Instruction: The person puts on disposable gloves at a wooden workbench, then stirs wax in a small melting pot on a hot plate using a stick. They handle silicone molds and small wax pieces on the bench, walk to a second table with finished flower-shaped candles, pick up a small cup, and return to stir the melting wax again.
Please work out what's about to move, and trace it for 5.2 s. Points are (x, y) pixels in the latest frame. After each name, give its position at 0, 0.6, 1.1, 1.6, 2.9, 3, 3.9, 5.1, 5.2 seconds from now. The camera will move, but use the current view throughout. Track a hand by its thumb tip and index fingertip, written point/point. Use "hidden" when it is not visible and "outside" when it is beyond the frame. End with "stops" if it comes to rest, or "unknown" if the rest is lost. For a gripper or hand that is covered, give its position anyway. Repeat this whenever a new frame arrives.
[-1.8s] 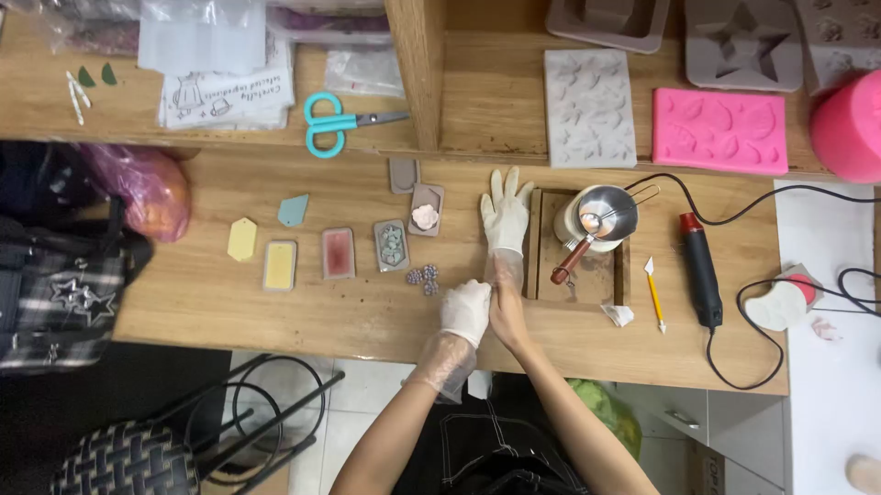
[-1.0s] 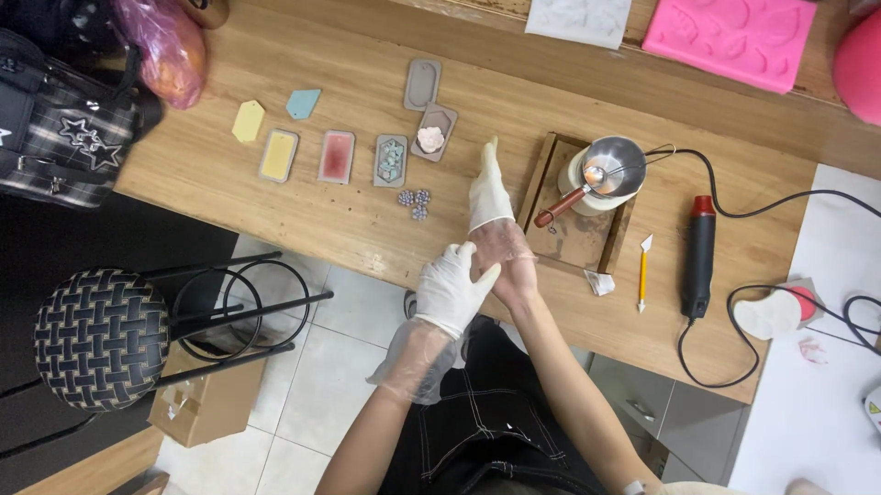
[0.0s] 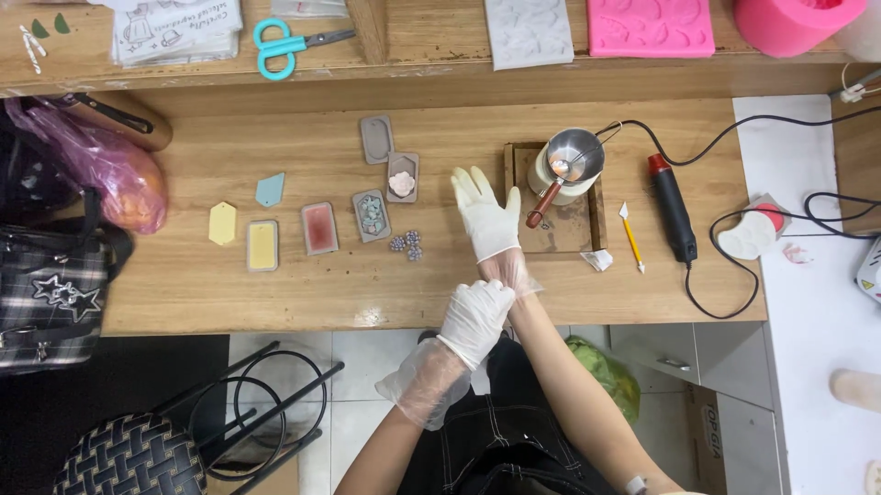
left hand: (507, 304)/(504, 303) (505, 283)/(506, 283) (526, 258)/(497, 243) (539, 264)/(525, 268) (813, 340)/(793, 230) outside/(823, 201) outside (446, 269)/(427, 249) (424, 244)/(409, 218)
right hand: (510, 190)/(468, 170) (509, 167)/(480, 130) (501, 134)/(495, 77) (573, 135)/(533, 101) (867, 322)/(802, 202) outside/(826, 203) outside (627, 239)/(641, 234) (626, 241)/(641, 235)

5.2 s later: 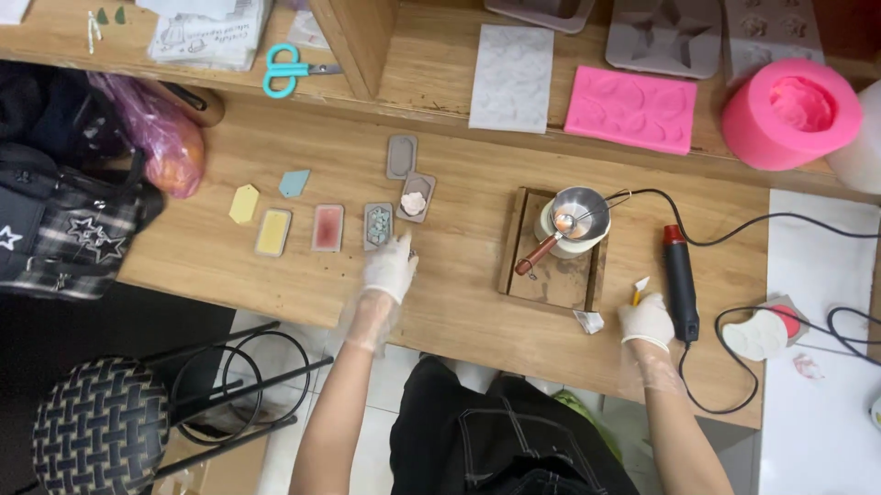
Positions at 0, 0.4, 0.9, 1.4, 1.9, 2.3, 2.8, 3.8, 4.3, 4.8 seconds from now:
yellow-handled carving tool with white tips: (635, 301) (667, 349) (627, 326) (609, 277) (628, 248) (642, 226) (620, 263) (605, 314) (598, 303) (645, 330)
pale pink wax flower: (412, 202) (408, 197) (405, 191) (434, 229) hidden hidden hidden hidden hidden (487, 307)
wooden tray: (555, 253) (555, 253) (555, 253) (555, 253) (555, 253) (564, 264) (551, 263) (529, 313) stops
wood-handled metal melting pot with cream warmer: (580, 216) (580, 216) (580, 216) (580, 216) (580, 216) (579, 227) (575, 227) (556, 280) (553, 290) (555, 301)
left hand: (419, 261)/(410, 233) (425, 223)/(426, 203) (422, 205)/(416, 192) (445, 238)/(446, 213) (516, 220)/(518, 217) (525, 258)/(499, 239) (518, 261)/(505, 244) (507, 307)/(503, 256) (512, 300)/(516, 281) (491, 288)/(482, 279)
right hand: (629, 306)/(646, 304) (649, 349)/(671, 349) (613, 316)/(622, 320) (598, 263)/(591, 269) (628, 215)/(615, 211) (622, 218)/(618, 221) (596, 263)/(599, 257) (594, 307)/(600, 293) (583, 298)/(581, 284) (631, 321)/(629, 302)

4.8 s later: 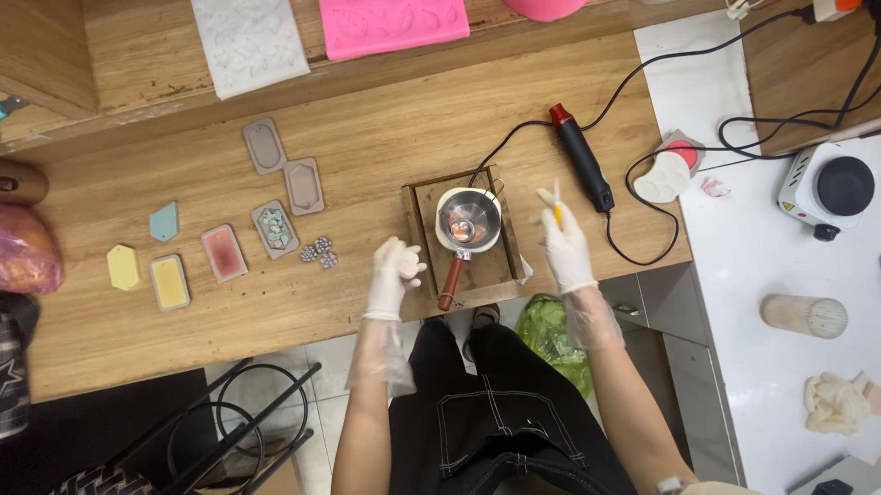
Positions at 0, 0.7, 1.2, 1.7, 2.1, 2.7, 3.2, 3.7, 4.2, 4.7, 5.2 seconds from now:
yellow-handled carving tool with white tips: (557, 216) (494, 282) (474, 257) (480, 243) (486, 236) (496, 233) (502, 234) (492, 244) (502, 240) (496, 240) (514, 236)
pale pink wax flower: (409, 264) (446, 228) (457, 221) (464, 222) (467, 222) (470, 223) (474, 229) (470, 229) (474, 229) (472, 231) (467, 224)
left hand: (404, 244)/(398, 237) (420, 202)/(458, 190) (445, 183)/(484, 187) (456, 183)/(487, 191) (455, 183)/(485, 192) (462, 184)/(486, 192) (477, 198)/(482, 198) (472, 197)/(478, 196) (474, 199)/(481, 198) (474, 200)/(480, 200) (468, 188)/(482, 195)
right hand: (542, 213)/(536, 195) (496, 293)/(488, 277) (480, 278)/(484, 251) (480, 271)/(486, 244) (488, 261)/(493, 233) (496, 260)/(504, 233) (503, 257)/(508, 235) (498, 261)/(504, 242) (502, 261)/(507, 241) (504, 259)/(509, 241) (517, 256)/(521, 240)

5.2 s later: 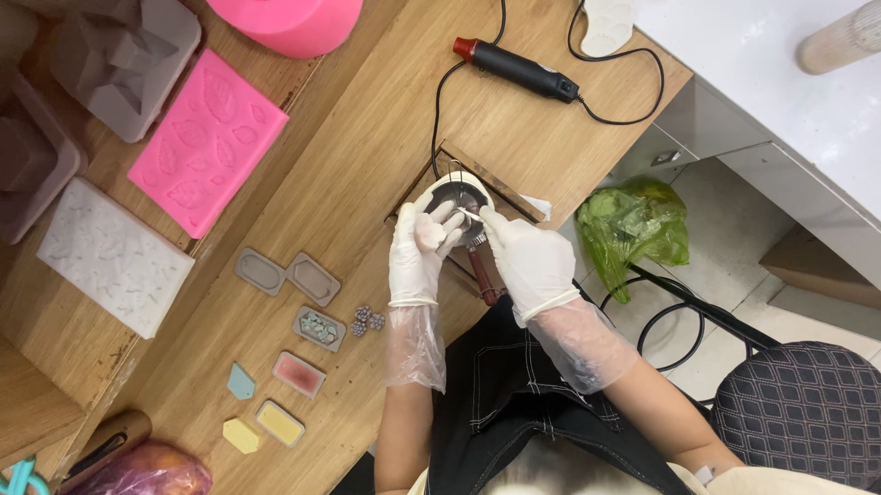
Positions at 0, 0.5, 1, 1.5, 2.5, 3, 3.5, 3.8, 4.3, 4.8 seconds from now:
yellow-handled carving tool with white tips: (474, 216) (448, 239) (447, 234) (449, 229) (455, 226) (450, 218) (450, 218) (451, 218) (457, 223) (453, 229)
pale pink wax flower: (429, 231) (429, 228) (430, 224) (433, 223) (440, 219) (440, 218) (441, 219) (443, 220) (440, 216) (435, 211)
left hand: (405, 203)/(427, 194) (396, 200)/(442, 195) (395, 198)/(440, 198) (398, 196)/(444, 193) (409, 192)/(455, 186) (410, 192)/(456, 190) (411, 194)/(455, 189) (411, 192)/(457, 188) (410, 187)/(452, 184) (407, 184)/(449, 181)
right hand: (488, 233)/(483, 214) (465, 258)/(449, 230) (470, 254)/(451, 224) (470, 250)/(454, 222) (473, 248)/(456, 219) (470, 243)/(453, 216) (474, 247)/(455, 218) stops

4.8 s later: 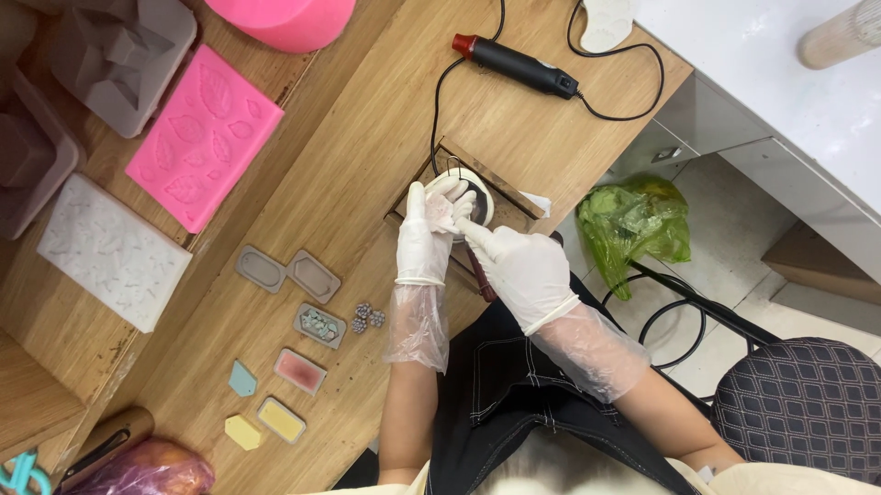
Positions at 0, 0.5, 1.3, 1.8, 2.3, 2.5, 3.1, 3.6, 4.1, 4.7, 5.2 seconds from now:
yellow-handled carving tool with white tips: (454, 230) (450, 231) (452, 226) (456, 227) (462, 221) (456, 225) (465, 217) stops
left hand: (410, 184)/(452, 182) (397, 180)/(438, 175) (403, 180)/(438, 170) (409, 180)/(443, 170) (409, 178)/(435, 169) (404, 179)/(436, 168) (408, 181)/(445, 170) (420, 180)/(455, 176) (412, 177)/(446, 174) (417, 179)/(448, 171) (415, 180)/(453, 175)
right hand: (474, 246)/(460, 221) (467, 251)/(454, 226) (469, 245)/(458, 223) (473, 245)/(463, 224) (479, 245)/(477, 223) (474, 241)/(474, 224) (481, 234)/(479, 216) (485, 234)/(478, 216) stops

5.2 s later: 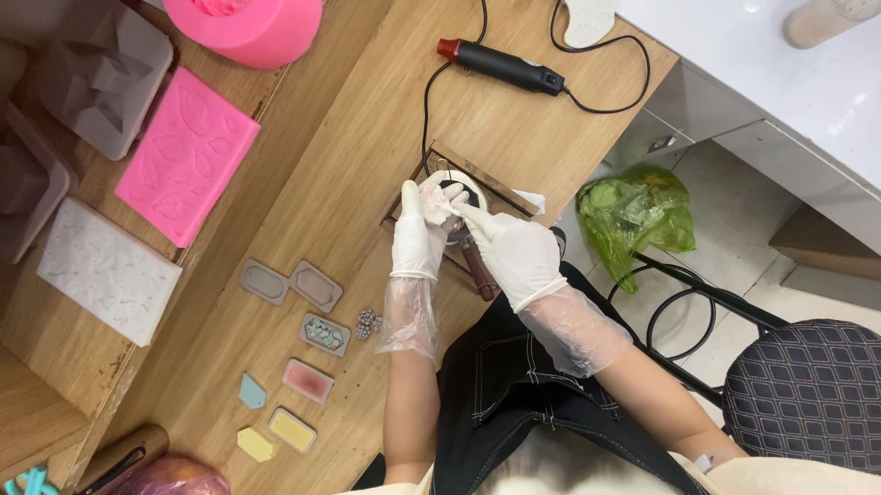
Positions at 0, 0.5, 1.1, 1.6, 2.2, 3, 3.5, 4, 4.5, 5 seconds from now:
left hand: (403, 182)/(442, 175) (406, 181)/(443, 177) (404, 181)/(445, 175) (404, 183)/(444, 177) (403, 181)/(444, 178) (399, 180)/(441, 177) (395, 176)/(437, 174) (390, 172)/(440, 179) (398, 171)/(444, 185) (396, 174)/(441, 193)

